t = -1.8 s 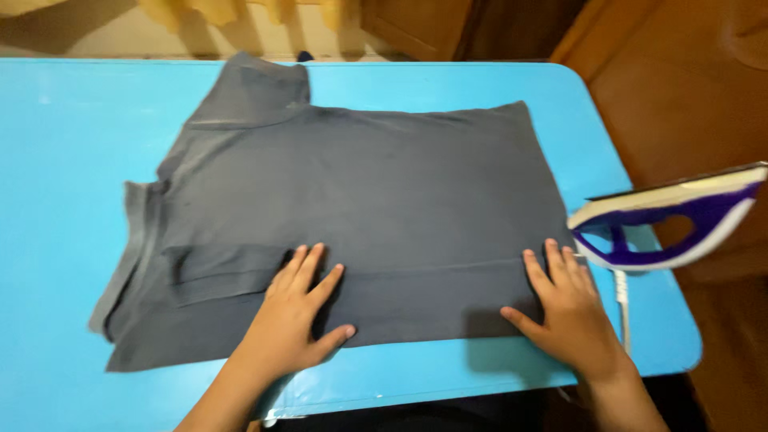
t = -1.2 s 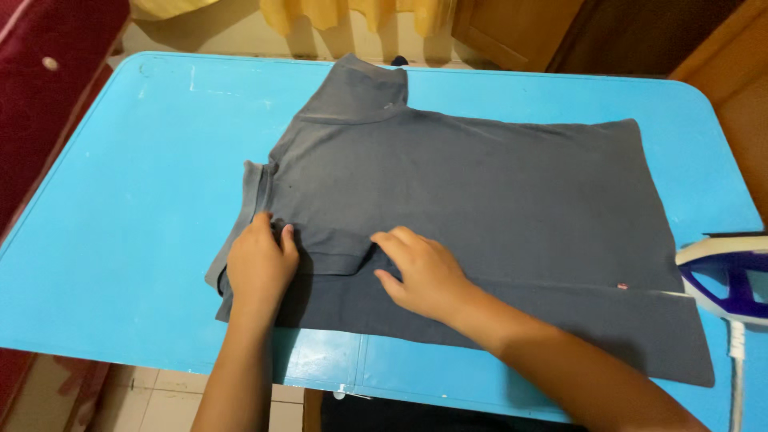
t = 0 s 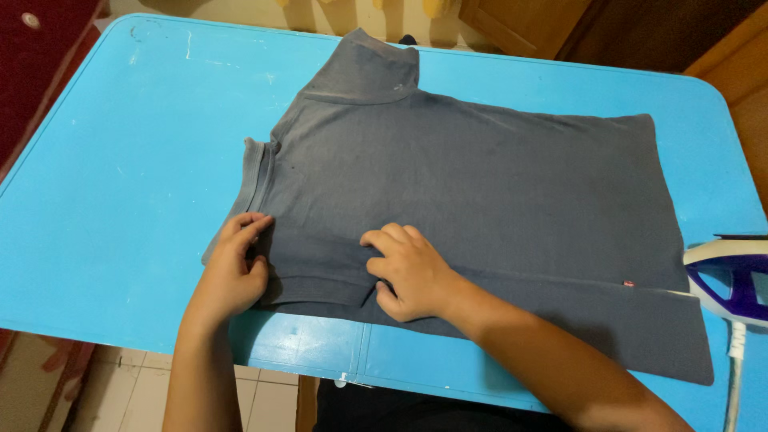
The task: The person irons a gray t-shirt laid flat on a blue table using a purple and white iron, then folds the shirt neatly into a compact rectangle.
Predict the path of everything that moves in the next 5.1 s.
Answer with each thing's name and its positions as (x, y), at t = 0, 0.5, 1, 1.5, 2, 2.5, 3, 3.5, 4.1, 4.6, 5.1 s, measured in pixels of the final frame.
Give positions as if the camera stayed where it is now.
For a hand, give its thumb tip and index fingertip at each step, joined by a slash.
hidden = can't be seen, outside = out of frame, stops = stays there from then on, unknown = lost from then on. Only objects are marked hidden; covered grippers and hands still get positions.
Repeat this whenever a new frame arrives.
gray t-shirt: (448, 221) (451, 222) (443, 221) (443, 221) (443, 221) (443, 221) (434, 221) (435, 224) (436, 222) (432, 222) (429, 222)
left hand: (258, 260)/(272, 221) (315, 260)/(316, 225) (322, 270)/(325, 224) (324, 272)/(322, 225) (312, 260)/(306, 219) (328, 258)/(317, 225) (333, 94)/(315, 83) (314, 68)/(306, 73) (381, 81)/(369, 70) (385, 88)/(367, 60) (385, 88)/(367, 60)
right hand: (381, 284)/(381, 278) (357, 296)/(344, 247) (350, 316)/(331, 269) (353, 318)/(332, 273) (352, 318)/(333, 274) (429, 226)/(422, 198) (561, 131)/(566, 121) (591, 128)/(594, 133) (576, 129)/(581, 130) (583, 126)/(611, 126) (596, 129)/(610, 138)

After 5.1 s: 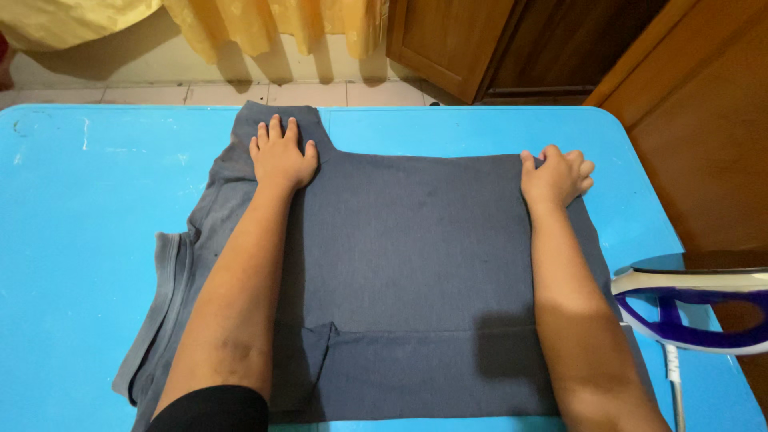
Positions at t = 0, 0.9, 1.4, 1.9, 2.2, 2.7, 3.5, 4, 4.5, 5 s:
gray t-shirt: (376, 278) (378, 273) (380, 284) (378, 324) (380, 328) (382, 324) (382, 332) (381, 330) (384, 331) (385, 338)
left hand: (311, 144)/(289, 118) (298, 125)/(296, 109) (290, 126)/(271, 108) (256, 309)/(273, 281) (264, 283)/(235, 274) (238, 259)/(219, 233) (200, 266)/(211, 249) (223, 266)/(191, 240) (210, 270)/(207, 249) (329, 331)/(296, 302)
right hand: (526, 158)/(540, 164) (506, 152)/(509, 151) (523, 184)/(523, 176) (531, 241)/(532, 232) (543, 261)/(535, 236) (579, 263)/(570, 242) (572, 250)/(565, 239) (575, 280)/(567, 250) (577, 269)/(571, 246) (494, 278)/(477, 251)

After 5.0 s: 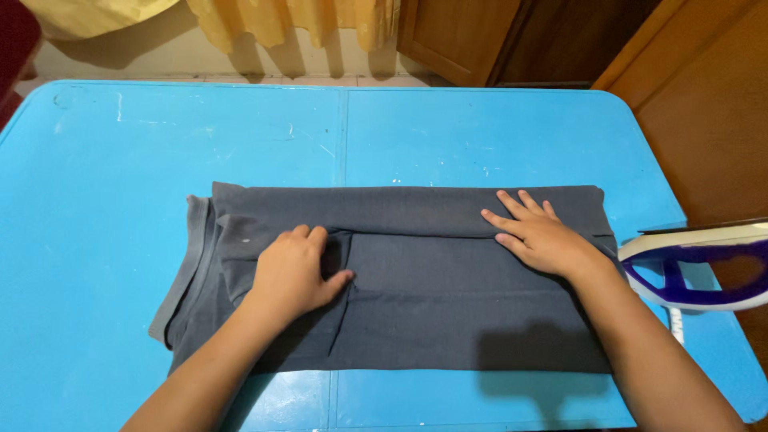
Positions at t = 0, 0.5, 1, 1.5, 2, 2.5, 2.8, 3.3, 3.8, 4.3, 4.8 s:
left hand: (347, 275)/(318, 249) (337, 266)/(314, 271) (305, 247)/(283, 203) (351, 264)/(339, 213) (312, 232)/(286, 197) (254, 232)/(233, 212) (273, 219)/(257, 188) (284, 224)/(255, 181) (321, 229)/(307, 194) (367, 228)/(353, 187) (365, 229)/(352, 188)
right hand: (497, 238)/(482, 215) (499, 238)/(482, 220) (499, 236)/(517, 192) (474, 231)/(485, 187) (490, 227)/(509, 181) (498, 235)/(533, 186) (511, 216)/(547, 183) (500, 222)/(540, 180) (466, 213)/(483, 173) (419, 230)/(430, 184) (495, 225)/(531, 184)

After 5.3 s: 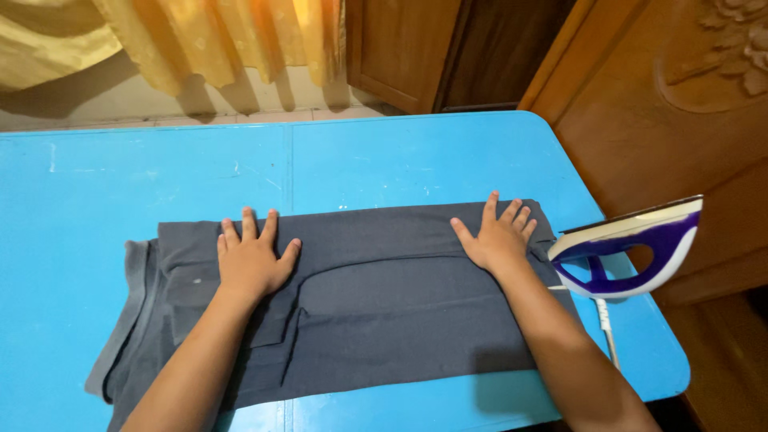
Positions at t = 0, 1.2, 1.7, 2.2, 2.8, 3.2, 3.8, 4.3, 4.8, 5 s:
gray t-shirt: (347, 294) (347, 294) (347, 294) (347, 294) (347, 294) (347, 294) (347, 294) (337, 301) (333, 298) (331, 297)
left hand: (299, 242)/(271, 208) (250, 237)/(189, 215) (274, 242)/(216, 219) (273, 244)/(210, 221) (307, 262)/(269, 226) (296, 344)/(277, 268) (213, 347)/(220, 291) (184, 297)/(173, 267) (175, 295)/(179, 272) (175, 300)/(189, 278)
right hand: (454, 223)/(497, 192) (448, 230)/(480, 200) (447, 233)/(477, 201) (450, 232)/(477, 201) (446, 237)/(473, 205) (432, 266)/(437, 222) (457, 259)/(442, 229) (281, 307)/(245, 303) (278, 301)/(260, 304) (275, 305)/(262, 300)

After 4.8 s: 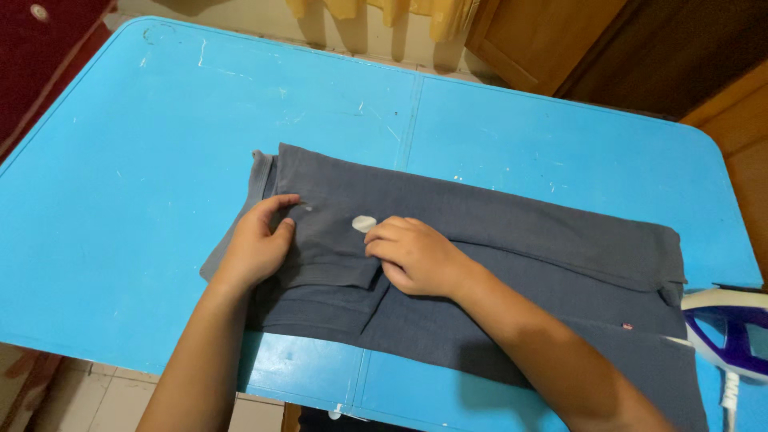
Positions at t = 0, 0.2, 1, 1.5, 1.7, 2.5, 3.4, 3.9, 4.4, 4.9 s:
left hand: (289, 220)/(296, 199) (286, 225)/(300, 207) (293, 244)/(301, 239) (295, 198)/(291, 197) (314, 215)/(312, 195) (305, 184)/(295, 184) (340, 218)/(330, 175) (329, 252)/(326, 235) (320, 261)/(321, 252) (314, 237)/(305, 239)
right hand: (388, 258)/(372, 256) (386, 261)/(376, 253) (381, 256)/(372, 250) (390, 211)/(394, 226) (392, 204)/(391, 217) (387, 202)/(404, 184) (355, 267)/(359, 210) (380, 245)/(375, 213) (575, 327)/(583, 317) (591, 316)/(601, 312)

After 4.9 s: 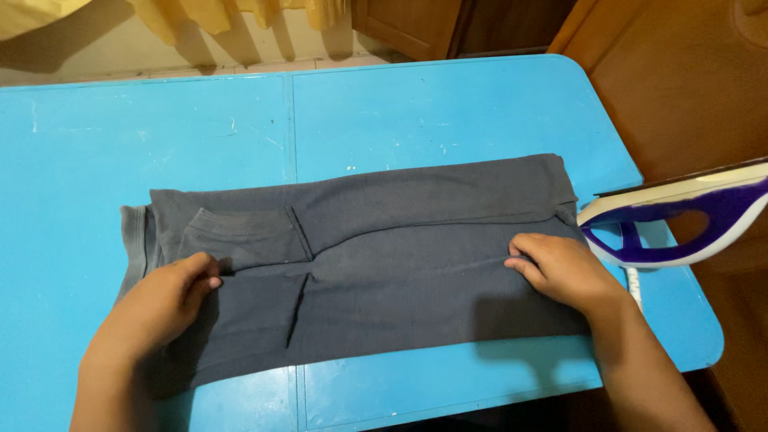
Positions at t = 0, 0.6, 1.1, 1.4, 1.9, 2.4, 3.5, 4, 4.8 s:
gray t-shirt: (358, 262) (356, 259) (358, 261) (358, 261) (358, 261) (358, 261) (358, 261) (326, 266) (330, 267)
left hand: (218, 275)/(211, 279) (216, 268)/(212, 266) (258, 318)/(220, 279) (234, 323)/(194, 287) (227, 332)/(188, 296) (240, 335)/(210, 295) (293, 270)/(268, 221) (263, 268)/(244, 216) (306, 244)/(307, 235)
right hand: (509, 264)/(518, 256) (536, 263)/(548, 250) (525, 290)/(543, 240) (526, 288)/(545, 241) (523, 304)/(534, 248) (509, 308)/(523, 244) (511, 247)/(516, 211) (540, 235)/(528, 227) (533, 231)/(527, 222)

